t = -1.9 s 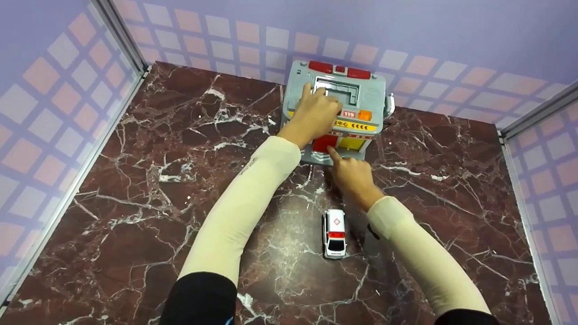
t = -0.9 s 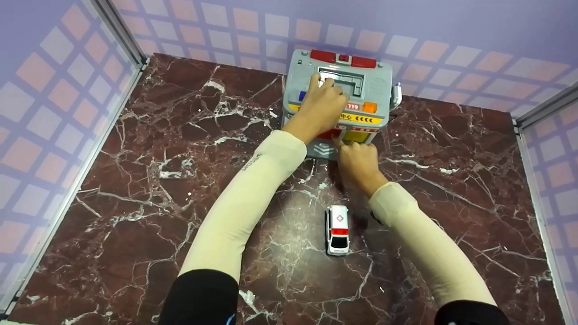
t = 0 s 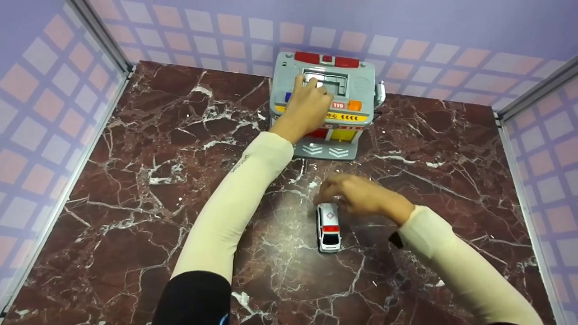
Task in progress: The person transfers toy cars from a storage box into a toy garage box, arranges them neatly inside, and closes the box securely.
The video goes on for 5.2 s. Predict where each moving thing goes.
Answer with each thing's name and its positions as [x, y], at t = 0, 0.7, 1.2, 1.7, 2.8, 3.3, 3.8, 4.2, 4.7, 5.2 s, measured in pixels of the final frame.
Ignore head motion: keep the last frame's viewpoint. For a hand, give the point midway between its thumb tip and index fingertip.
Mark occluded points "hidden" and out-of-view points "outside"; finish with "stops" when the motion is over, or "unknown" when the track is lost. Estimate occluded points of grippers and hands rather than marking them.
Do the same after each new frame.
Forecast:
white toy ambulance: [328, 227] [330, 233] [330, 233] [333, 232] [337, 212] [340, 197] [345, 187] [348, 182] [351, 174] [354, 170]
left hand: [323, 101] [348, 104] [347, 109] stops
right hand: [323, 201] [325, 220] [326, 221] [330, 221] [341, 208] [353, 196] [355, 188] [357, 187] [358, 181] [360, 179]

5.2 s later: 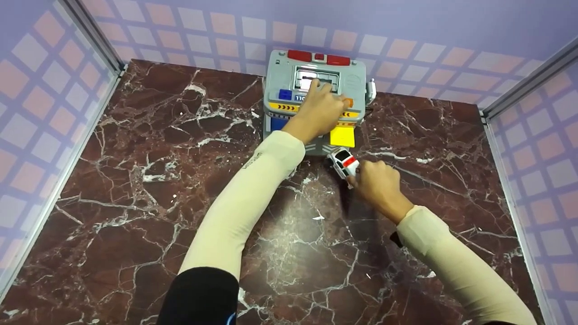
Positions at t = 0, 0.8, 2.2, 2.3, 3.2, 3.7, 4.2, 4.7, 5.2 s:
white toy ambulance: [347, 166] [348, 162] [342, 156] [342, 155] [339, 152] [338, 151] [337, 150] hidden hidden
right hand: [353, 174] [352, 170] [342, 163] [342, 162] [337, 158] [336, 159] [333, 157] [332, 155] [331, 152]

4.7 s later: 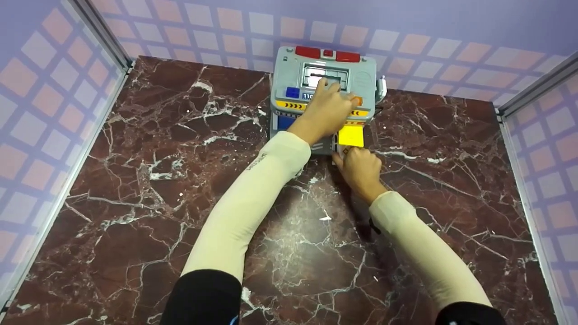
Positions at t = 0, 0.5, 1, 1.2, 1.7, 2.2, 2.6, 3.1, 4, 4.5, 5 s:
right hand: [340, 155] [339, 151] [338, 150] [338, 151] [342, 144] [343, 137] [341, 138] [346, 139] [353, 137] [353, 136] [360, 135]

